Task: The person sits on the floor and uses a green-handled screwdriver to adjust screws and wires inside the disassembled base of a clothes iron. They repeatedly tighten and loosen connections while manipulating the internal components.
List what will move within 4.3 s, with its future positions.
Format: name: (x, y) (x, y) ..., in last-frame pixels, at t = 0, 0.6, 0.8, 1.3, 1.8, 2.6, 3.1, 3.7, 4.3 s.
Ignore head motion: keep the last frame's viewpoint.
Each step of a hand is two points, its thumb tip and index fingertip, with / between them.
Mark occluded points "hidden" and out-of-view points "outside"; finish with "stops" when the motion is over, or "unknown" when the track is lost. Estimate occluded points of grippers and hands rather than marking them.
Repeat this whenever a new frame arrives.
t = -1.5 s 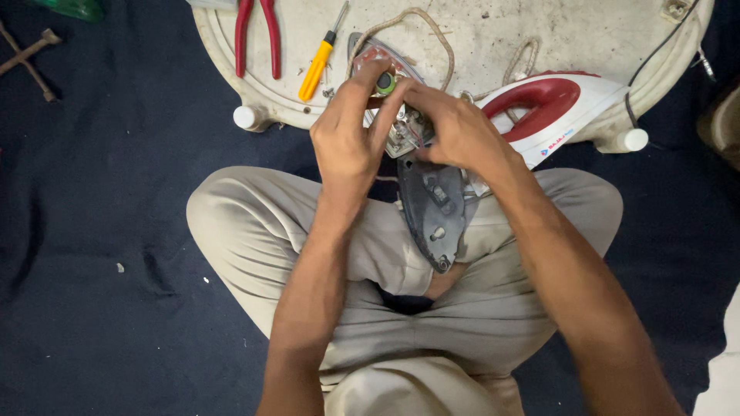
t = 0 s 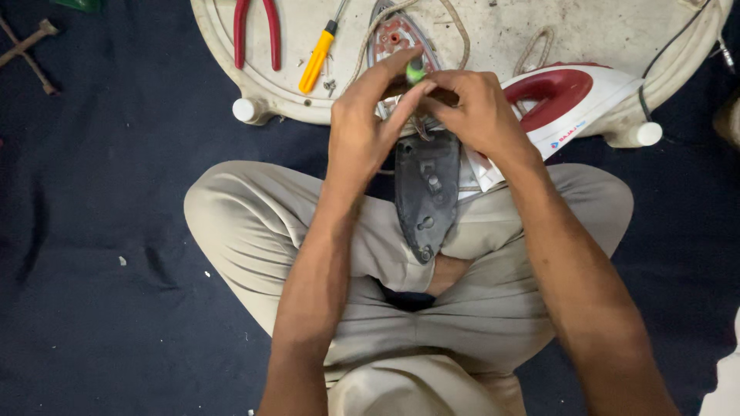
green-handled screwdriver: (416, 75) (438, 70) (436, 69) (454, 62) (473, 55) (482, 57) (468, 58) (460, 63) (452, 63)
left hand: (427, 90)/(412, 50) (398, 118)/(394, 117) (406, 110)/(397, 116) (403, 111)/(403, 117) (407, 128)/(399, 119) (416, 130)/(395, 106) (418, 115)/(422, 98) (397, 99)/(393, 93) (399, 99)/(394, 91)
right hand: (422, 98)/(422, 75) (419, 102)/(424, 89) (417, 104)/(427, 94) (428, 91)/(428, 82) (445, 80)/(446, 70) (455, 79)/(457, 73) (444, 84)/(449, 77) (436, 86)/(442, 77) (431, 87)/(443, 80)

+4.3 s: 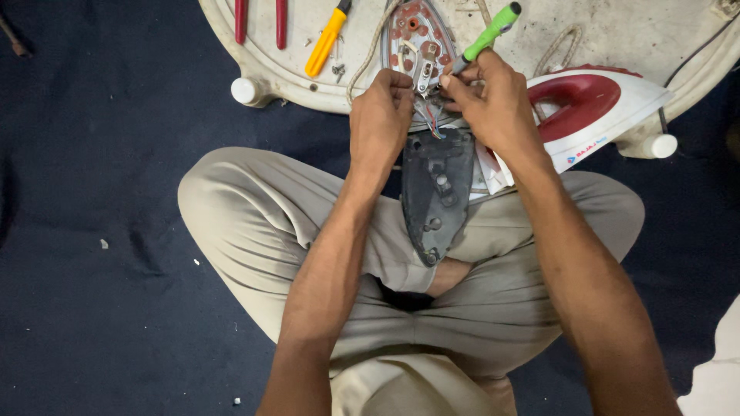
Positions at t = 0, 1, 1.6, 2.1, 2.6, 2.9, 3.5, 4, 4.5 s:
green-handled screwdriver: (471, 54) (456, 61) (465, 73) (459, 74) (461, 77) (454, 78) (456, 78) (452, 75) (447, 81)
left hand: (410, 90)/(405, 81) (468, 70)/(470, 34) (469, 84)/(478, 51) (470, 86)/(479, 46) (466, 83)/(466, 60) (464, 89)/(469, 47) (465, 89)/(465, 60) (461, 92)/(464, 45) (460, 92)/(454, 62)
right hand: (446, 79)/(458, 72) (449, 97)/(452, 75) (456, 86)/(460, 69) (456, 86)/(454, 68) (455, 92)/(454, 81) (454, 95)/(450, 83) (450, 99)/(457, 94) (447, 87)/(459, 69) (456, 95)/(457, 69)

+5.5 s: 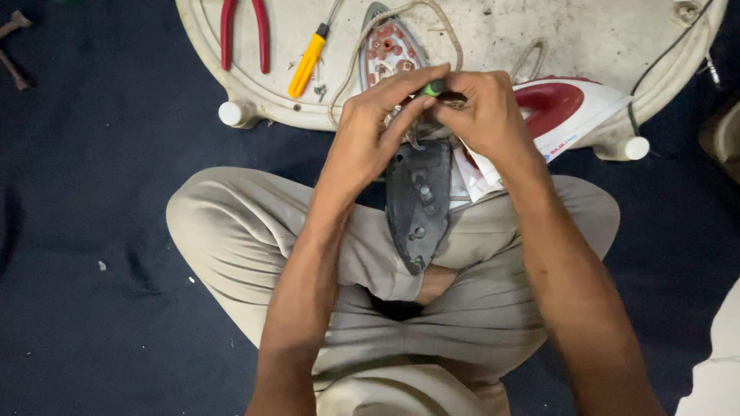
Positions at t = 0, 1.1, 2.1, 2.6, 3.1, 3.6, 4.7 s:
green-handled screwdriver: (431, 91) (415, 88) (436, 86) (417, 84) (435, 88) (429, 82) (419, 87)
left hand: (430, 100)/(440, 65) (426, 96)/(417, 66) (438, 99)/(444, 51) (426, 91)/(412, 65) (437, 101)/(444, 63) (433, 92)/(429, 60) (435, 95)/(433, 53)
right hand: (433, 103)/(441, 93) (422, 100)/(423, 71) (433, 104)/(439, 105) (426, 106)/(424, 93) (434, 107)/(450, 106) (436, 102)/(432, 88) (432, 98)/(431, 78)

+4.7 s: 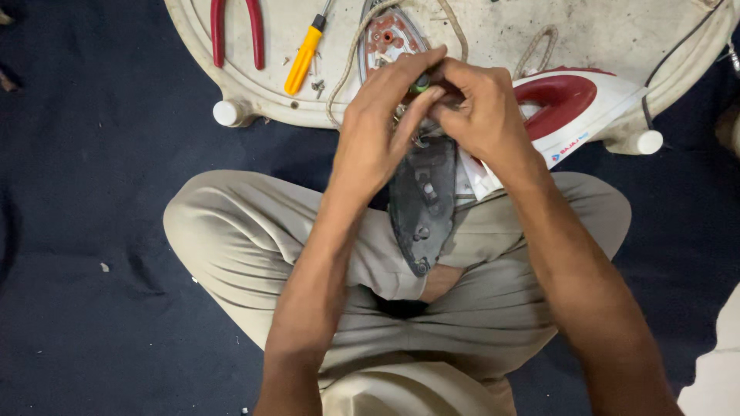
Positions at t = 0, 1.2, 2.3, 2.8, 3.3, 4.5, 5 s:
green-handled screwdriver: (421, 87) (472, 45) (456, 43) (427, 53) (375, 58) (404, 77) (399, 82)
left hand: (437, 97)/(434, 54) (348, 69)/(353, 52) (411, 97)/(400, 79) (417, 85)/(412, 66) (397, 79)/(393, 73) (409, 97)/(398, 85) (410, 96)/(391, 77)
right hand: (435, 96)/(433, 75) (458, 57)/(456, 38) (440, 45)/(441, 42) (427, 66)/(425, 50) (424, 110)/(421, 89) (420, 113)/(421, 92) (431, 96)/(421, 79)

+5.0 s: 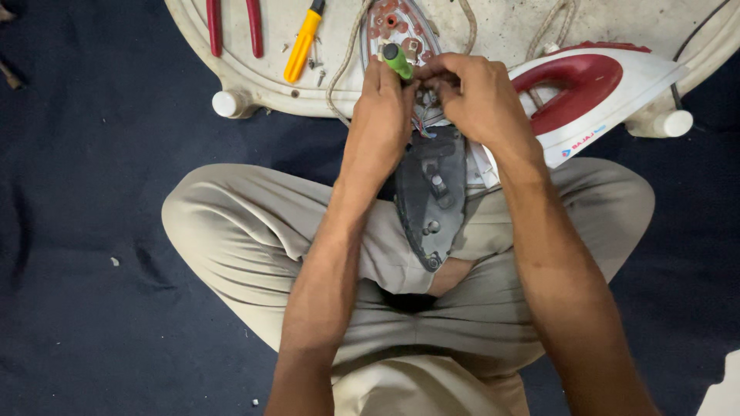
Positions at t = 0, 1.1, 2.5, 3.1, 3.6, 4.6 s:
green-handled screwdriver: (402, 68) (411, 71) (417, 65) (444, 46) (432, 49) (414, 71)
left hand: (413, 83)/(394, 63) (411, 90)/(401, 74) (421, 94)/(403, 61) (444, 66)/(440, 19) (435, 68)/(435, 27) (432, 74)/(406, 48)
right hand: (436, 83)/(425, 65) (435, 94)/(425, 78) (425, 98)/(427, 77) (431, 96)/(436, 80) (428, 90)/(438, 83) (425, 90)/(420, 58)

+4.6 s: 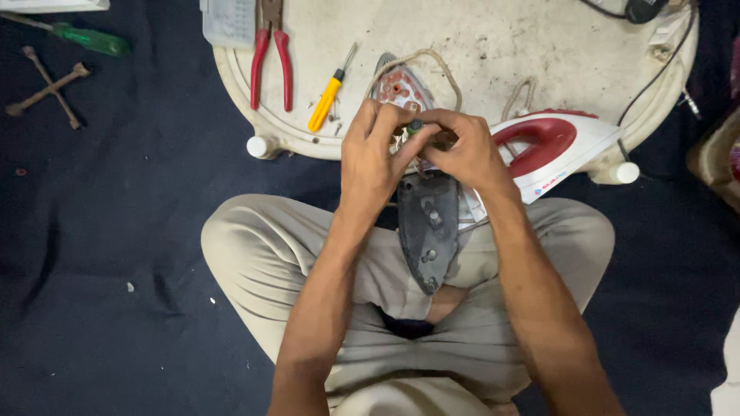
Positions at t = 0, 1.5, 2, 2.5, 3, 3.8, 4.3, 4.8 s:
green-handled screwdriver: (414, 129) hidden (425, 123) (428, 123) (427, 126) (420, 124) stops
left hand: (427, 131)/(408, 111) (432, 138)/(446, 114) (433, 131)/(429, 107) (428, 140)/(436, 113) (431, 138)/(435, 112) stops

